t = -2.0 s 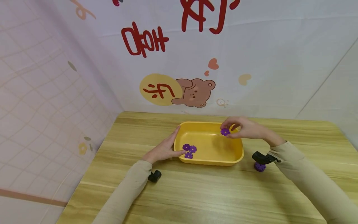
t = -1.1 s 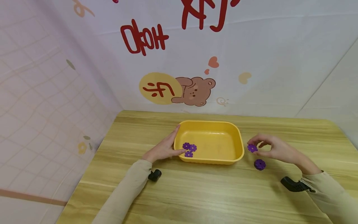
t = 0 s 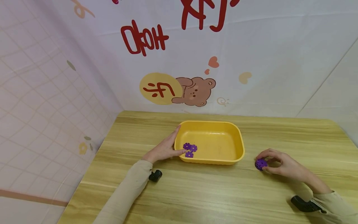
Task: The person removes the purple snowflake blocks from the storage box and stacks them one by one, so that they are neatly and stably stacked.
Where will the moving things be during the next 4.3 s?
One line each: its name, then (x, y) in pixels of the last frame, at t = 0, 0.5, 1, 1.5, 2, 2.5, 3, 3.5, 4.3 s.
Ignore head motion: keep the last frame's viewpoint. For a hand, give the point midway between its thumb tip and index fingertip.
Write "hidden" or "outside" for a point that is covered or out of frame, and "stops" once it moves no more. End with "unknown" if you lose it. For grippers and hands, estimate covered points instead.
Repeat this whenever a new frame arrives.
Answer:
right hand: (262, 165) (262, 163) (259, 149) (233, 141) (207, 147) (196, 152) (189, 157) stops

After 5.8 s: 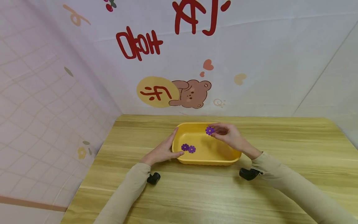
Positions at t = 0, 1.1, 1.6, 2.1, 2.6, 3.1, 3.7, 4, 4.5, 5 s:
purple snowflake block: (210, 131) (250, 143) (258, 156) (258, 161) stops
right hand: (211, 132) (255, 145) (261, 158) (262, 163) (262, 163) (262, 165) (257, 153) (246, 146) (228, 141) (212, 138)

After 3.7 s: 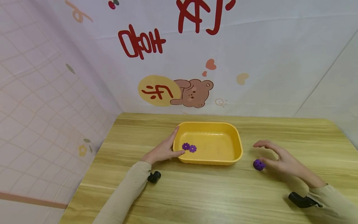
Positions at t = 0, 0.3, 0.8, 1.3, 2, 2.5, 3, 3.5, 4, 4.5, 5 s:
purple snowflake block: (186, 146) (186, 146) (186, 146) (186, 146) (186, 146) (186, 146) (185, 146) (187, 147) (188, 145) (191, 145) (207, 143)
right hand: (259, 154) (248, 147) (229, 141) (213, 139) (192, 143) (186, 144) (184, 147) (185, 148) (186, 148) (191, 147) (206, 144)

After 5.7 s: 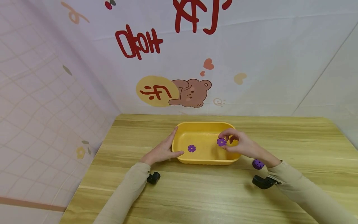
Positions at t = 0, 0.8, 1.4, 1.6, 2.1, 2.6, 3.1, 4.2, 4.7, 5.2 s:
purple snowflake block: (222, 142) (244, 146) (257, 156) (258, 160) stops
right hand: (222, 144) (244, 148) (258, 159) (260, 162) (261, 164) (260, 163) (260, 163) (262, 152) (234, 147) (210, 144)

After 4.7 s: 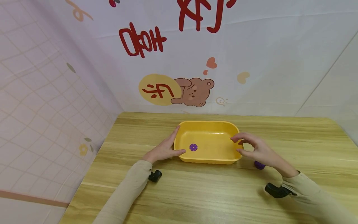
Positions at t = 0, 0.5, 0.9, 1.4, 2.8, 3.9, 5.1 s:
purple snowflake block: (194, 147) (194, 147) (194, 147) (194, 147) (194, 146) (205, 138) (246, 144)
right hand: (236, 146) (213, 143) (204, 141) (195, 144) (193, 148) (205, 140) (247, 146)

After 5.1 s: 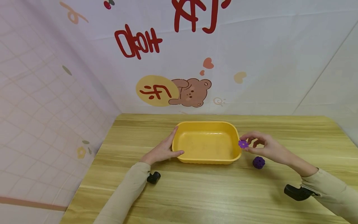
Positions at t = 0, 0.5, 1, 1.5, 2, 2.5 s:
purple snowflake block: (243, 144) (254, 148) (259, 158) stops
right hand: (245, 145) (256, 150) (260, 160) (261, 162) (261, 162) (265, 159)

